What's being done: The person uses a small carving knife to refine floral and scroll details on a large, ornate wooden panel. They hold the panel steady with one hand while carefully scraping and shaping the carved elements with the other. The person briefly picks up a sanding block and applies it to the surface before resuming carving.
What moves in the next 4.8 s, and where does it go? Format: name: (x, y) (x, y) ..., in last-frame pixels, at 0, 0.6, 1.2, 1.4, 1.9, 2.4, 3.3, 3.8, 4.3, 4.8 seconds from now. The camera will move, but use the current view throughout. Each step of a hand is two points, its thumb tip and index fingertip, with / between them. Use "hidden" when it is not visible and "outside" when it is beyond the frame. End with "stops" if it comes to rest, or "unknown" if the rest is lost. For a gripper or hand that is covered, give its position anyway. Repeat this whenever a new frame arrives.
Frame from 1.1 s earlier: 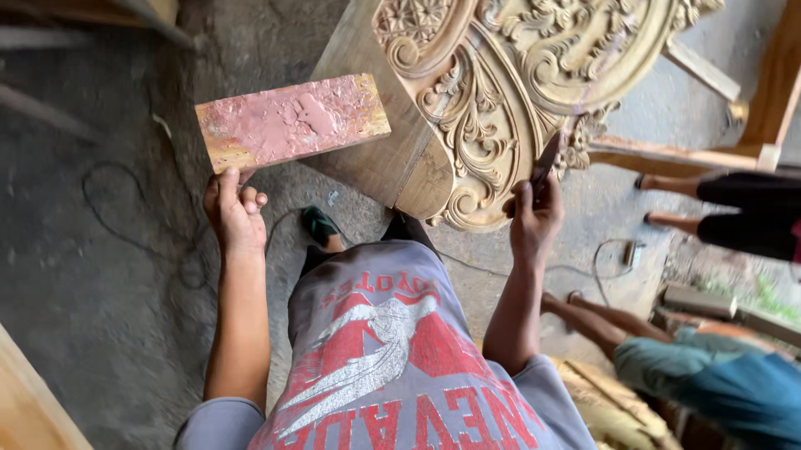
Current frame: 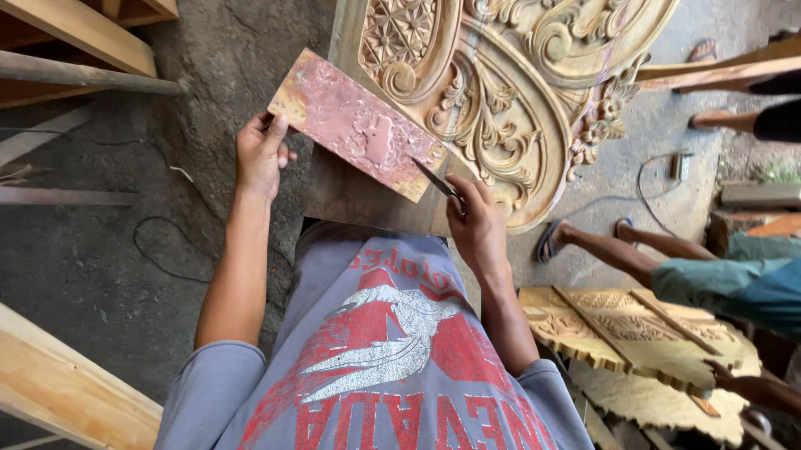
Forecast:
wooden board with pink putty: (357, 126) (332, 99) (321, 87) stops
small flat metal knife: (438, 183) (391, 166) (473, 129) (483, 118) (395, 165) (369, 154) (475, 125) stops
left hand: (281, 116)/(285, 114) (286, 110)/(294, 113) (317, 136)/(315, 124) (302, 129)/(303, 118) (218, 128)/(287, 82) (245, 115)/(342, 85) (331, 163)/(302, 127) (331, 175)/(311, 143) (333, 176)/(311, 149) (332, 174)/(312, 143)
right hand: (452, 200)/(450, 184) (409, 186)/(402, 171) (484, 151)/(479, 132) (490, 127)/(488, 116) (369, 179)/(383, 152) (346, 174)/(367, 143) (481, 140)/(476, 117) (481, 143)/(473, 123) (487, 137)/(476, 119) (487, 140)/(475, 122)

